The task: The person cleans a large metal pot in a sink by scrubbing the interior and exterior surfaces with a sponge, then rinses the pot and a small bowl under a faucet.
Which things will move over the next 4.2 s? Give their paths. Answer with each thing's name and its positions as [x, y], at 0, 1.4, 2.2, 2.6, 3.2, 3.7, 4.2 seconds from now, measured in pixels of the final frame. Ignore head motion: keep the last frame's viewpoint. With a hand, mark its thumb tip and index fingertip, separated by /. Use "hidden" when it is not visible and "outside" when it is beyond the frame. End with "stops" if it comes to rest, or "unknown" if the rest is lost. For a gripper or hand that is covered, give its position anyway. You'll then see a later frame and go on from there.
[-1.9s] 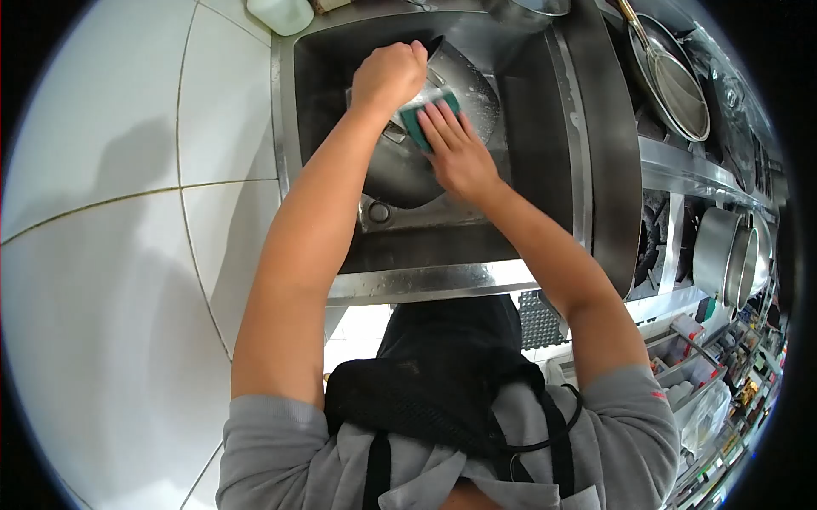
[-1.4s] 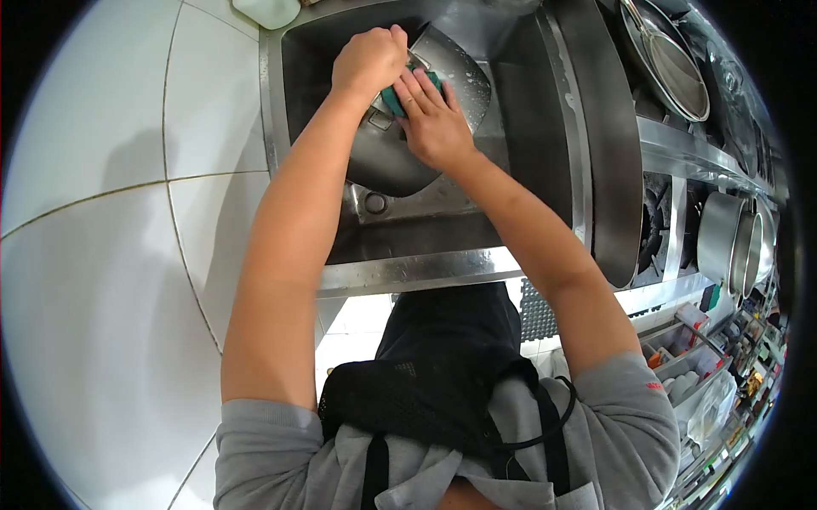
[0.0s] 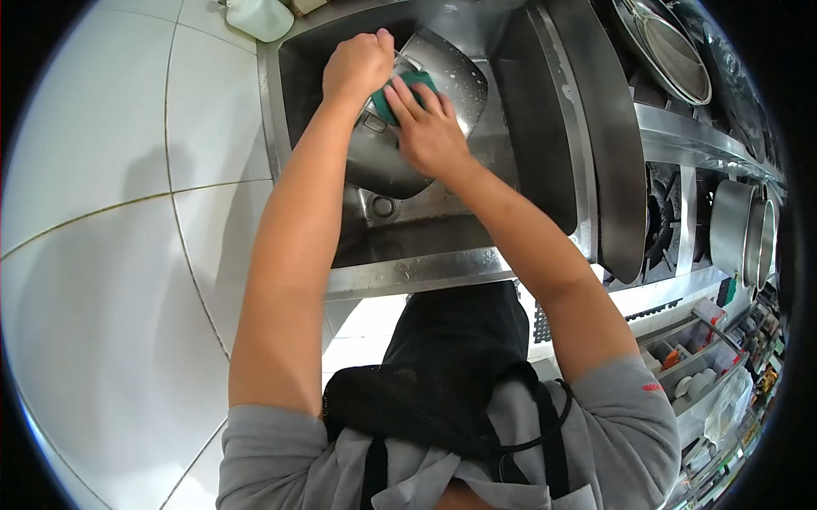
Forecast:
green scouring sponge: [405, 97] outside [452, 51] [408, 109] [424, 130] [438, 142] [433, 107]
right hand: [401, 125]/[391, 87] outside [450, 78]/[454, 53] [393, 152]/[394, 101] [418, 181]/[419, 128] [427, 188]/[432, 136] [416, 147]/[425, 94]

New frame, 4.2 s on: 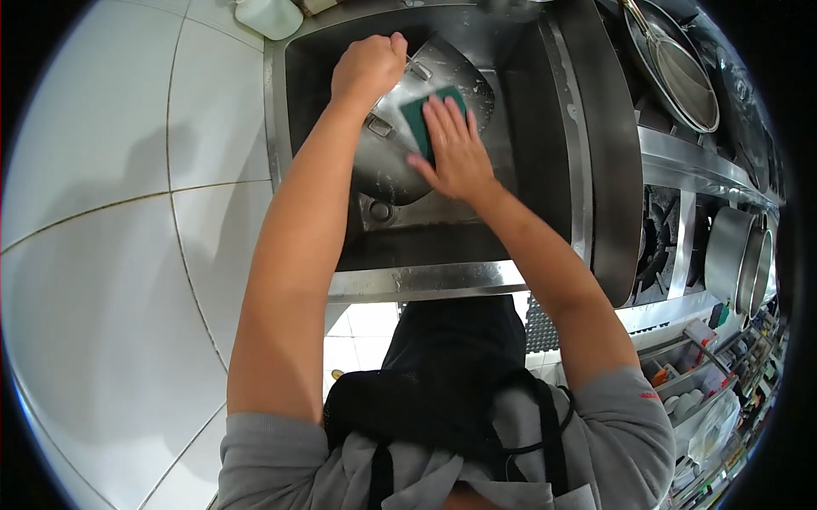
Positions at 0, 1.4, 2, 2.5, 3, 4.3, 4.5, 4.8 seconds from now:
large steel pot: [419, 119] [423, 115] [392, 147] [375, 155] [357, 162] [358, 144] [361, 134] [364, 134]
green scouring sponge: [434, 120] [451, 136] outside outside [358, 180] [355, 88] [382, 159] [386, 65]
left hand: [398, 33]/[389, 53] [399, 31]/[385, 57] [306, 186]/[314, 200] [292, 215]/[308, 228] [306, 224]/[316, 235] [309, 201]/[317, 211] stops
right hand: [414, 158]/[428, 106] [430, 151]/[449, 116] outside outside [353, 200]/[343, 163] [347, 80]/[347, 55] [380, 181]/[357, 151] [379, 54]/[385, 44]

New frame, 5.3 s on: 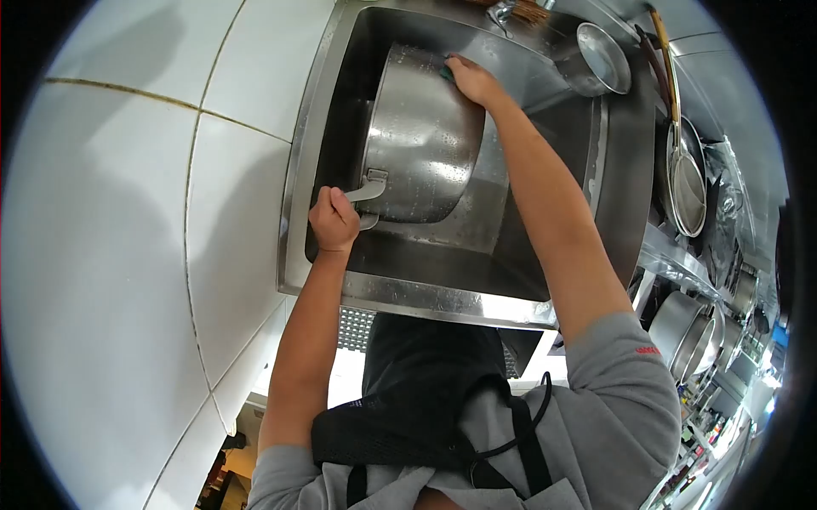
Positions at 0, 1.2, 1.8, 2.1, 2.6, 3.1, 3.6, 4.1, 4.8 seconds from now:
large steel pot: [424, 136] [424, 134] [425, 142] [429, 143] [466, 144] [460, 169] [459, 164] [460, 161] [450, 174]
green scouring sponge: [448, 70] [402, 160] [453, 181] [610, 75] [574, 46] [589, 66] [485, 175] [460, 180] [463, 99]
left hand: [337, 184]/[337, 199] [337, 187]/[339, 199] [333, 192]/[335, 204] [348, 155]/[336, 145] [434, 87]/[417, 108] [392, 174]/[385, 190] [395, 178]/[385, 188] [393, 180]/[386, 193] [391, 183]/[387, 194]
right hand: [448, 62]/[450, 50] [399, 201]/[380, 164] [450, 203]/[441, 175] [616, 86]/[623, 68] [574, 45]/[574, 37] [600, 75]/[592, 71] [466, 190]/[485, 157] [438, 202]/[446, 160] [463, 73]/[473, 72]

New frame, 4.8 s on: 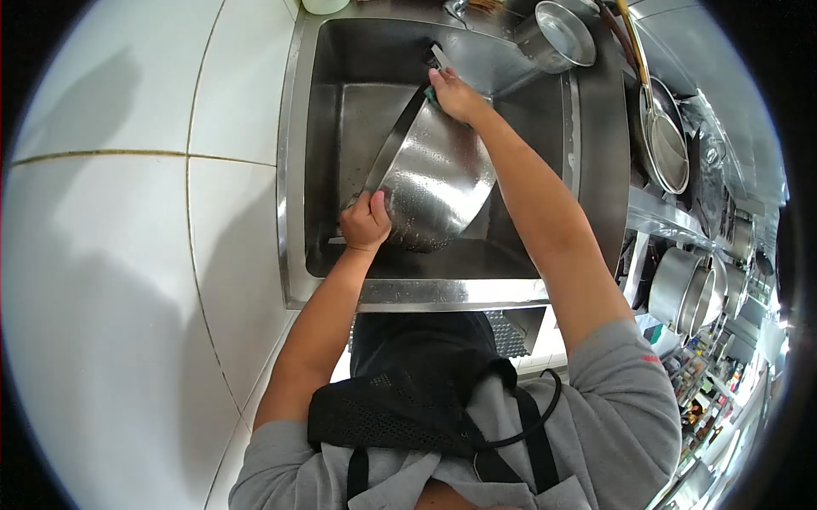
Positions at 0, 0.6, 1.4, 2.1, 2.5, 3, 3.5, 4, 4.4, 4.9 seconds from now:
large steel pot: [431, 171] [434, 169] [438, 160] [438, 158] [448, 169] [467, 142] [462, 135] [472, 131] [473, 133] [469, 138]
green scouring sponge: [433, 96] [418, 117] [473, 134] [476, 114] [502, 174] [483, 142] [485, 125] [491, 112] [486, 114] [474, 87]
left hand: [377, 189]/[374, 200] [374, 189]/[373, 202] [375, 188]/[376, 200] [366, 189]/[363, 199] [454, 97]/[431, 105] [438, 108]/[423, 120] stops
right hand: [429, 71]/[439, 67] [413, 98]/[425, 77] [471, 116]/[478, 96] [482, 100]/[482, 98] [489, 185]/[499, 156] [464, 163]/[473, 127] [470, 131]/[481, 101] [486, 109]/[497, 88] [487, 112]/[489, 85] [475, 82]/[467, 60]

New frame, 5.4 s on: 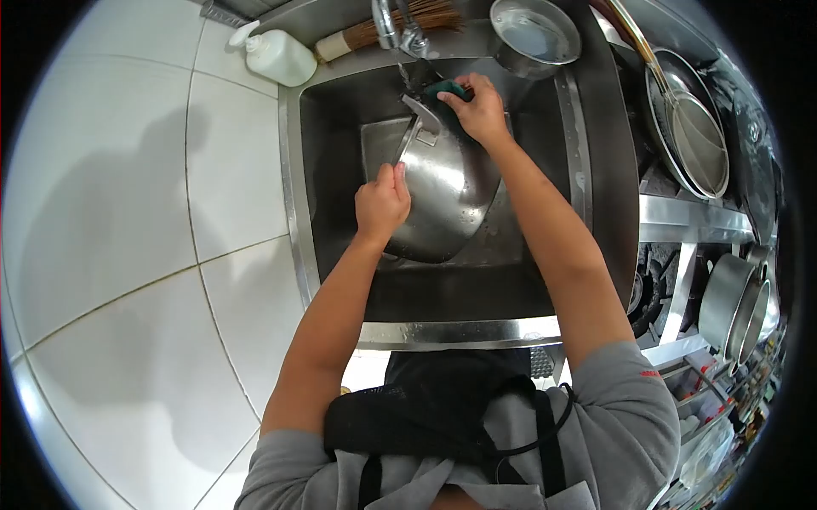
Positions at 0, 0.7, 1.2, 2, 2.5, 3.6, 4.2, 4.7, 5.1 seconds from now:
large steel pot: [439, 182] [439, 183] [438, 183] [447, 194] [449, 241] [423, 255] [427, 253] [426, 245] [427, 243]
green scouring sponge: [448, 92] [448, 93] [447, 88] [480, 134] [455, 236] [401, 319] [395, 317] [404, 311] [427, 308]
left hand: [402, 163]/[394, 178] [400, 165]/[392, 182] [401, 164]/[392, 180] [407, 189]/[397, 205] [423, 204]/[405, 199] [385, 276]/[373, 272] [384, 277]/[373, 272] [381, 272]/[371, 270] [381, 267]/[374, 266]
right hand: [441, 90]/[452, 79] [443, 92]/[455, 88] [437, 83]/[450, 80] [477, 136]/[486, 121] [458, 248]/[455, 226] [409, 319]/[384, 310] [408, 317]/[381, 307] [426, 313]/[399, 303] [449, 310]/[423, 298]

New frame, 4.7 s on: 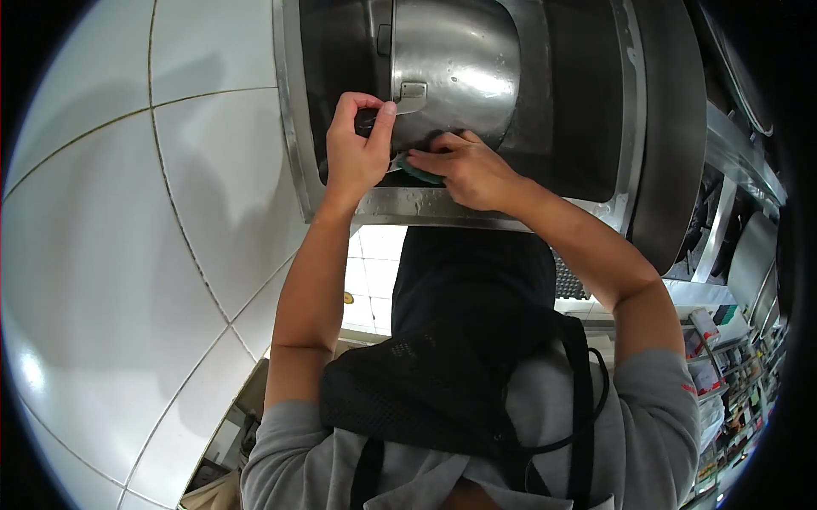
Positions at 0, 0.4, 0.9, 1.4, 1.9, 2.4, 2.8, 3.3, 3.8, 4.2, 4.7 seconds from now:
large steel pot: [453, 74] [455, 70] [456, 63] [436, 46] [428, 21] [415, 6] [396, 6] [401, 4] [410, 1] [405, 3] [402, 8]
green scouring sponge: [420, 168] [450, 166] [492, 67] [444, 9] outside outside outside outside outside outside outside
left hand: [391, 104]/[378, 105] [391, 97]/[382, 99] [387, 95]/[386, 96] [377, 108]/[366, 104] [375, 64]/[363, 65] [374, 60]/[363, 62] [371, 61]/[358, 63] [368, 65]/[354, 65] [367, 70]/[355, 69] [361, 78]/[351, 76] [359, 86]/[346, 84]
right hand: [448, 172]/[414, 157] [479, 171]/[444, 153] [501, 83]/[495, 43] outside outside outside outside outside outside outside outside

